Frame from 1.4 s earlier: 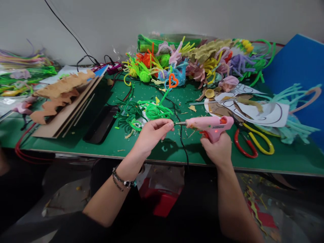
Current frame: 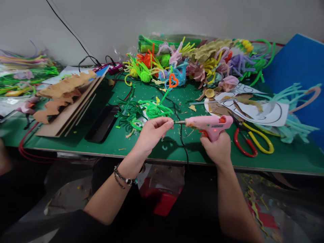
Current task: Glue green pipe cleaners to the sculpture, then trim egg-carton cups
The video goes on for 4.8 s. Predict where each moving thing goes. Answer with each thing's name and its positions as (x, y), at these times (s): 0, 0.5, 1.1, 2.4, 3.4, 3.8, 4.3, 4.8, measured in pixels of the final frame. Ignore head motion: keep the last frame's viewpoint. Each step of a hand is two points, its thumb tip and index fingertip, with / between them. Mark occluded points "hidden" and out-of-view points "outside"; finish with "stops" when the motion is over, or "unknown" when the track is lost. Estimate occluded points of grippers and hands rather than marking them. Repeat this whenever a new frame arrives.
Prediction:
pink hot glue gun: (211, 124) (210, 124) (212, 124) (207, 120) (218, 117) (217, 120) stops
red and yellow scissors: (248, 134) (248, 134) (248, 134) (248, 134) (248, 134) (248, 134) (245, 136) (282, 132)
short dark green pipe cleaner piece: (174, 123) (139, 129) hidden hidden hidden hidden hidden hidden
short dark green pipe cleaner strip: hidden (169, 141) (169, 141) (170, 142) (149, 155) (140, 163) (130, 174) (129, 165)
left hand: (173, 122)/(174, 126) (137, 130)/(138, 133) (152, 122)/(151, 124) (167, 139)/(166, 140) (146, 157)/(153, 152) (137, 163)/(144, 160) (133, 167)/(134, 169) (132, 158)/(134, 157)
right hand: (202, 135)/(210, 138) (202, 135)/(209, 138) (203, 135)/(210, 137) (199, 130)/(207, 127) (211, 128)/(216, 121) (243, 140)/(243, 138) (242, 141)/(248, 137) (265, 128)/(273, 139)

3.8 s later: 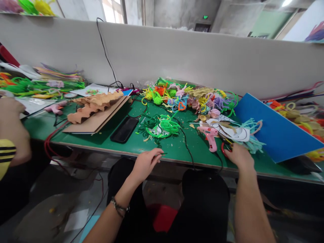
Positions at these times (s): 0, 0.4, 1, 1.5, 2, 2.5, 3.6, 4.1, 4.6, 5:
pink hot glue gun: (210, 134) (210, 134) (210, 134) (210, 134) (210, 134) (210, 134) (210, 134) (211, 135) (219, 132) (223, 145)
red and yellow scissors: (226, 145) (227, 147) (245, 141) (255, 150) (199, 156) (200, 154) (237, 151) (230, 146) stops
short dark green pipe cleaner strip: (164, 154) (159, 159) (160, 151) (174, 140) (196, 135) (198, 136) (170, 147) (173, 149) (173, 140) (180, 138)
left hand: (160, 156)/(163, 155) (159, 156)/(158, 159) (161, 148)/(159, 150) (174, 139)/(172, 142) (195, 136)/(190, 138) (196, 139)/(193, 139) (172, 147)/(168, 148) (175, 149)/(170, 151) (173, 141)/(170, 143) (180, 137)/(175, 141)
right hand: (226, 149)/(226, 148) (226, 150)/(230, 148) (237, 140)/(242, 147) (248, 142)/(241, 149) (195, 157)/(189, 156) (199, 154)/(193, 160) (225, 149)/(236, 156) (214, 138)/(212, 138) (206, 138)/(218, 135) (208, 150)/(218, 152)

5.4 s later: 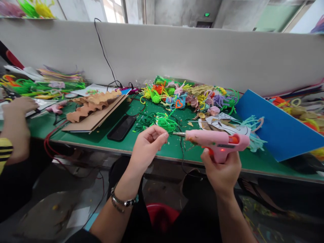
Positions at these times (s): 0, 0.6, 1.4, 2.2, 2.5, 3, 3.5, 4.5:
pink hot glue gun: (219, 142) (221, 144) (222, 143) (212, 137) (210, 137) (210, 137) (210, 137) (223, 138)
short dark green pipe cleaner strip: (170, 134) (172, 136) (172, 138) (149, 131) (148, 127) hidden hidden hidden
left hand: (168, 135)/(165, 139) (170, 138)/(168, 142) (170, 139)/(168, 143) (147, 132)/(146, 135) (146, 128)/(145, 131) (146, 127)/(147, 132) (145, 129)/(146, 131) (178, 140)/(178, 137)
right hand: (205, 149)/(214, 155) (207, 150)/(214, 156) (210, 150)/(216, 143) (205, 145)/(209, 141) (203, 145)/(207, 145) (202, 146)/(207, 145) (202, 146)/(206, 144) (209, 143)/(214, 146)

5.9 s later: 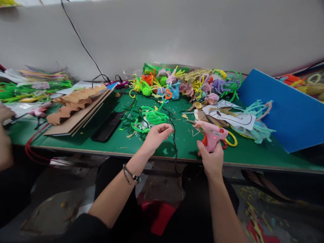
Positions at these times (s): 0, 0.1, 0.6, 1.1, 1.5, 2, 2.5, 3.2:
tiny dark green pipe cleaner snippet: (173, 129) (173, 129) (176, 130) (177, 129) (176, 129) (144, 121) (141, 128) hidden
left hand: (174, 128)/(172, 132) (173, 129)/(172, 131) (177, 131)/(174, 132) (177, 130)/(175, 132) (177, 130)/(175, 131) (144, 124)/(143, 125) (138, 129)/(139, 129) (143, 122)/(140, 125)

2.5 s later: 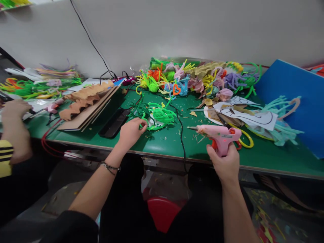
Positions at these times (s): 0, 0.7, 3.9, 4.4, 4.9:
pink hot glue gun: (221, 135) (220, 135) (211, 123) stops
left hand: (145, 126)/(145, 127) (149, 119)/(146, 122) unknown
right hand: (207, 144)/(216, 145) (207, 144)/(214, 144) (211, 133)/(211, 130) stops

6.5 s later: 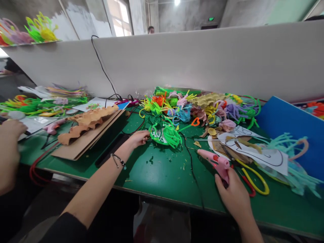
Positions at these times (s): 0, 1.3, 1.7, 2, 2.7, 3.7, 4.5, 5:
green pipe cleaner sculpture with orange heart: (163, 132) (144, 133) (152, 130) (165, 131) (158, 128) (160, 122) (161, 119) (158, 116)
left hand: (151, 131)/(151, 133) (124, 138)/(120, 139) (129, 137)/(125, 138) (144, 143)/(139, 144) (138, 137)/(136, 138) (143, 134)/(140, 134) (141, 131)/(139, 131) (141, 130)/(138, 132)
right hand: (217, 173)/(219, 173) (213, 170)/(214, 168) (188, 185)/(188, 182) (142, 159)/(145, 156) (181, 159)/(173, 168) (176, 148)/(171, 156) (158, 148)/(165, 136) (183, 139)/(179, 145)

